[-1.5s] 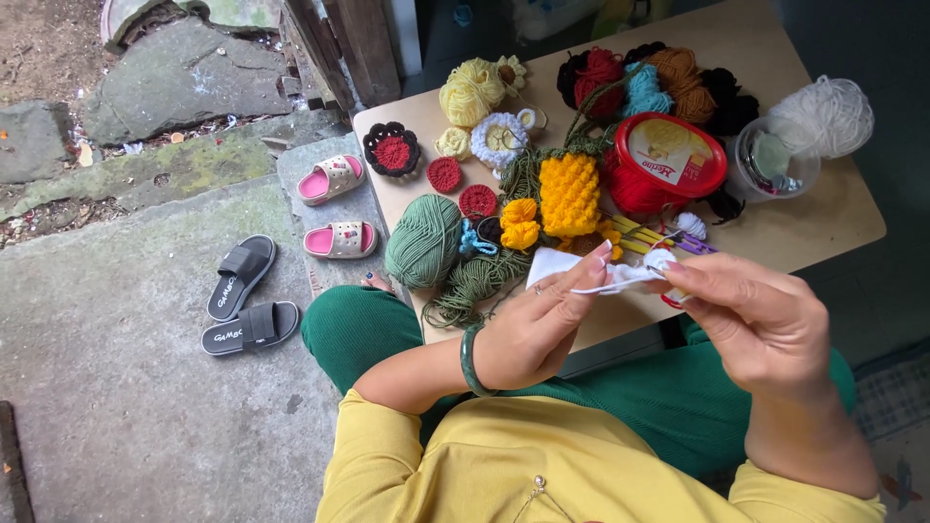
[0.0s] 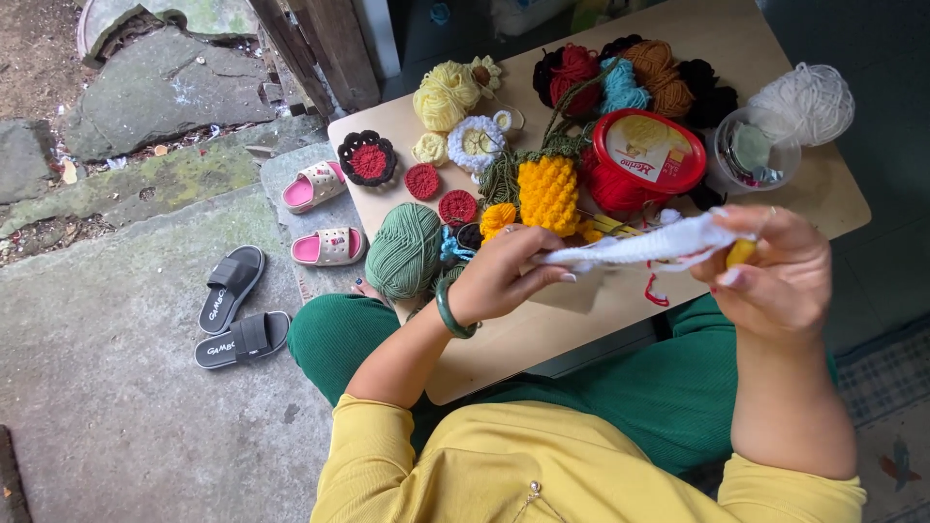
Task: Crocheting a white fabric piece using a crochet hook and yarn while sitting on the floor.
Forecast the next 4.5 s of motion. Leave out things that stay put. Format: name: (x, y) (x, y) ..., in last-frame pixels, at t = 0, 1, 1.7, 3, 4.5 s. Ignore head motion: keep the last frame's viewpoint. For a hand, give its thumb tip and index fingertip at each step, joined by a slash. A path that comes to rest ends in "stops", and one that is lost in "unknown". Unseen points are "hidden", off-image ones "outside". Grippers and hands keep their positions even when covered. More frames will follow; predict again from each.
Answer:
white crocheted fabric piece: (636, 250) (581, 257) (562, 269) (569, 270) (563, 262)
yellow-handled crochet hook: (740, 250) (690, 171) (628, 216) (583, 239) (578, 225)
left hand: (568, 279)/(558, 256) (545, 269)/(547, 259) (550, 281)/(547, 274) (537, 250)/(554, 239) (531, 221)/(539, 220)
right hand: (735, 279)/(734, 217) (643, 180)/(646, 178) (583, 230)/(588, 215) (609, 208)/(601, 210) (599, 206)/(600, 201)

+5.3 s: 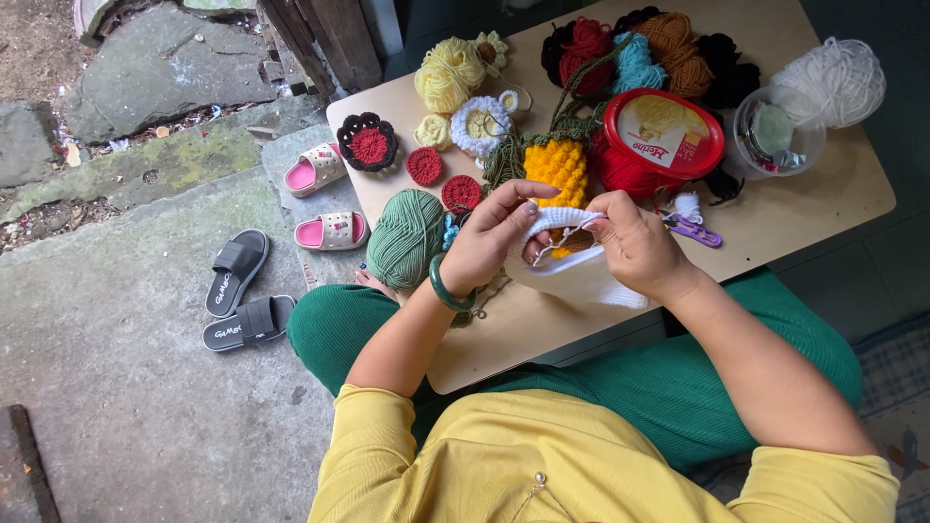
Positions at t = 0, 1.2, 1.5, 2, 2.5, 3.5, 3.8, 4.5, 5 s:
white crocheted fabric piece: (570, 264) (533, 320) (540, 314) (590, 267) (563, 304) (515, 328) (513, 328) (522, 337) (577, 314)
yellow-handled crochet hook: hidden hidden (648, 284) (674, 271) (640, 313) (582, 280) (587, 269) (606, 282) (636, 285)
left hand: (531, 204)/(552, 186) (578, 264)/(599, 249) (584, 268)/(601, 249) (578, 302)/(586, 296) (585, 308)/(604, 249) (563, 285)/(565, 207) (562, 279)/(567, 206) (576, 285)/(571, 206) (581, 304)/(580, 227)
right hand: (586, 221)/(588, 213) (627, 231)/(619, 220) (611, 282)/(601, 254) (643, 264)/(655, 231) (602, 312)/(618, 292) (588, 287)/(571, 256) (593, 280)/(582, 253) (604, 288)/(592, 261) (647, 301)/(629, 275)

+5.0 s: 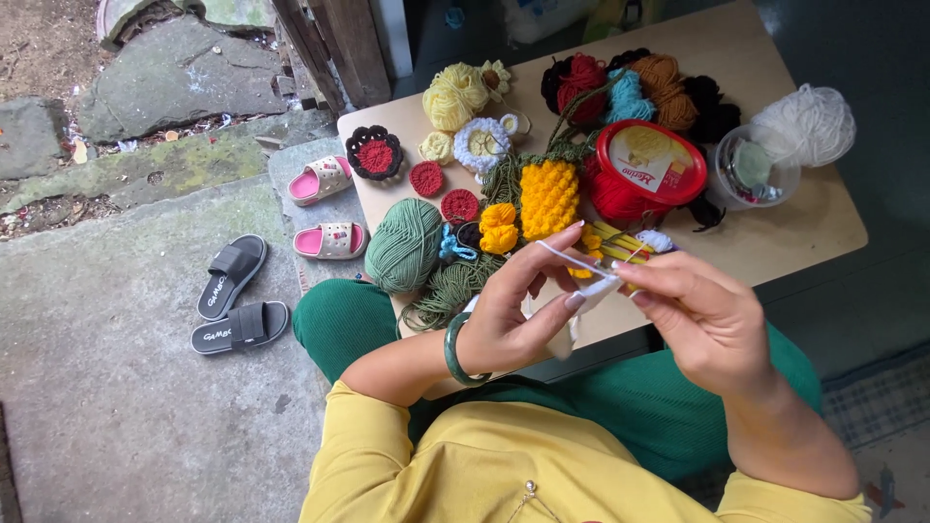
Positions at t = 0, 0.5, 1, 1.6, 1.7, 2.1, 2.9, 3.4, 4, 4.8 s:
white crocheted fabric piece: (573, 312) (600, 290) (580, 319) (571, 272) (583, 272) (623, 266) (605, 164) (629, 257) (527, 285) (606, 264)
yellow-handled crochet hook: (628, 288) (641, 277) (659, 305) (648, 260) (663, 262) (743, 232) (764, 131) (869, 223) (598, 226) (682, 244)
left hand: (576, 303)/(578, 230) (603, 283)/(602, 204) (612, 324)/(624, 245) (590, 269)/(587, 189) (596, 271)/(584, 178) (599, 299)/(585, 189) (613, 295)/(552, 162) (523, 287)/(515, 236) (452, 252)/(439, 249) (582, 307)/(602, 236)
right hand: (638, 304)/(621, 278) (668, 289)/(656, 249) (674, 326)/(663, 293) (635, 290)/(624, 246) (630, 284)/(625, 245) (701, 238)/(718, 222) (734, 117)/(750, 113) (814, 223)/(819, 196) (578, 240)/(571, 223) (652, 263)/(658, 241)

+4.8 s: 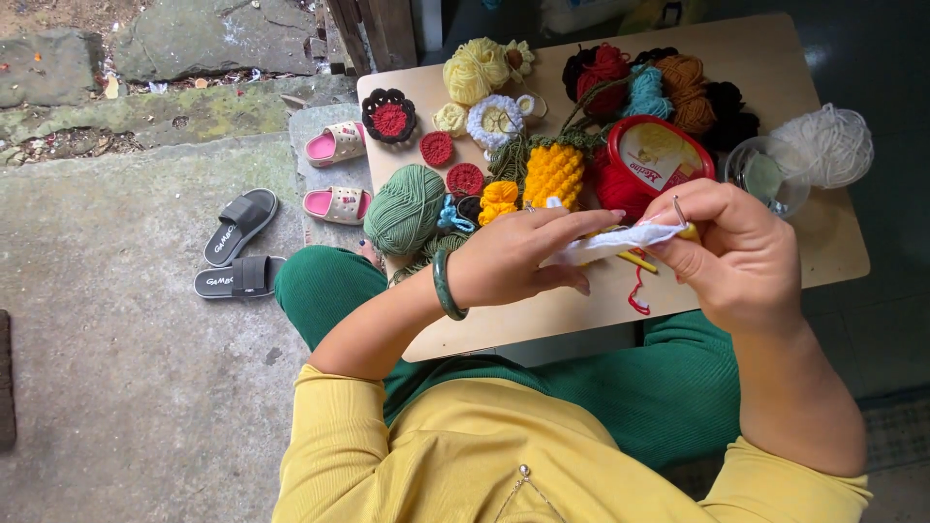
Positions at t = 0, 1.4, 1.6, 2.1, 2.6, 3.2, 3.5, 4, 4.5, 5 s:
white crocheted fabric piece: (610, 244) (547, 282) (548, 279) (558, 274) (556, 288) (555, 289) (553, 294) (545, 301) (533, 303) (527, 304)
yellow-handled crochet hook: (687, 230) (624, 176) (624, 175) (652, 192) (637, 212) (649, 230) (639, 227) (634, 251) (632, 252) (660, 264)
left hand: (581, 286)/(611, 215) (593, 253)/(575, 251) (593, 233)/(577, 250) (539, 221)/(582, 237) (609, 229)/(606, 146) (613, 228)/(609, 133) (614, 234)/(610, 129) (602, 247)/(616, 147) (592, 258)/(622, 170) (577, 259)/(618, 179)
right hand: (656, 247)/(665, 224) (608, 183)/(606, 164) (611, 187)/(606, 167) (625, 200)/(624, 179) (623, 226)/(620, 198) (652, 217)/(643, 196) (647, 229)/(639, 208) (633, 250)/(621, 223) (672, 266)/(623, 245) (659, 267)/(615, 236)

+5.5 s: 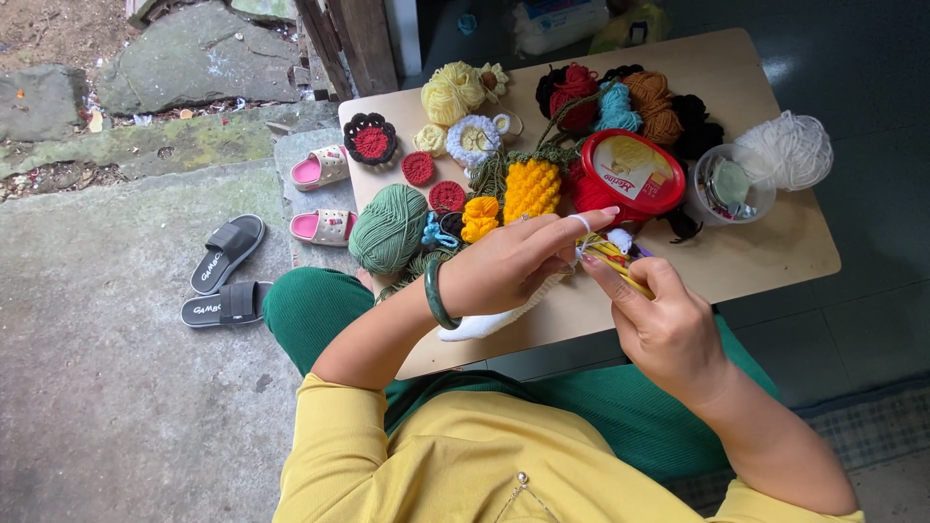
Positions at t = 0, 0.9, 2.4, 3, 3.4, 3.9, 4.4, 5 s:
white crocheted fabric piece: (501, 315) (490, 326) (542, 312) (544, 311) (543, 310) (542, 315) (535, 319) (528, 324)
yellow-handled crochet hook: (628, 279) (628, 272) (617, 266) (615, 261) (611, 262) (609, 263) (614, 255) (613, 255)
left hand: (563, 260)/(609, 206) (572, 259)/(620, 226) (598, 260)/(584, 175) (597, 248)/(576, 162) (596, 251)/(574, 161) (592, 261)/(574, 170) (578, 266)/(580, 181) (570, 265)/(586, 199)
right hand: (617, 286)/(586, 264) (618, 286)/(592, 265) (619, 276)/(609, 240) (621, 264)/(606, 234) (620, 271)/(600, 242) (626, 274)/(601, 251) (622, 284)/(596, 264) (625, 284)/(598, 261)

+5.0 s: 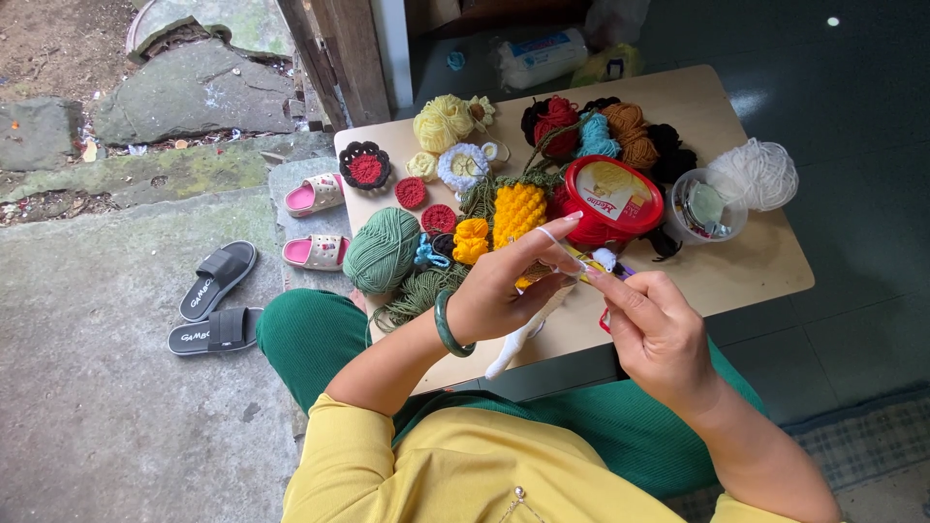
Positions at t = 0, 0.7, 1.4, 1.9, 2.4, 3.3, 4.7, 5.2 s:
white crocheted fabric piece: (520, 337) (524, 337) (548, 326) (526, 306) (546, 317) (521, 331) (536, 326) (532, 323)
yellow-handled crochet hook: (597, 270) (618, 303) (625, 293) (623, 296) (605, 289) (608, 296) (603, 295) (627, 293)
left hand: (557, 281)/(571, 218) (568, 283)/(579, 223) (578, 281)/(567, 189) (567, 276)/(567, 190) (589, 289)/(587, 206) (549, 284)/(583, 229) (574, 304)/(589, 223) (569, 291)/(578, 218)
right hand: (609, 297)/(583, 276) (600, 298)/(587, 273) (610, 290)/(614, 275) (609, 292)/(604, 281) (608, 293)/(601, 260) (611, 293)/(606, 289) (603, 306)/(590, 284) (627, 297)/(590, 284)

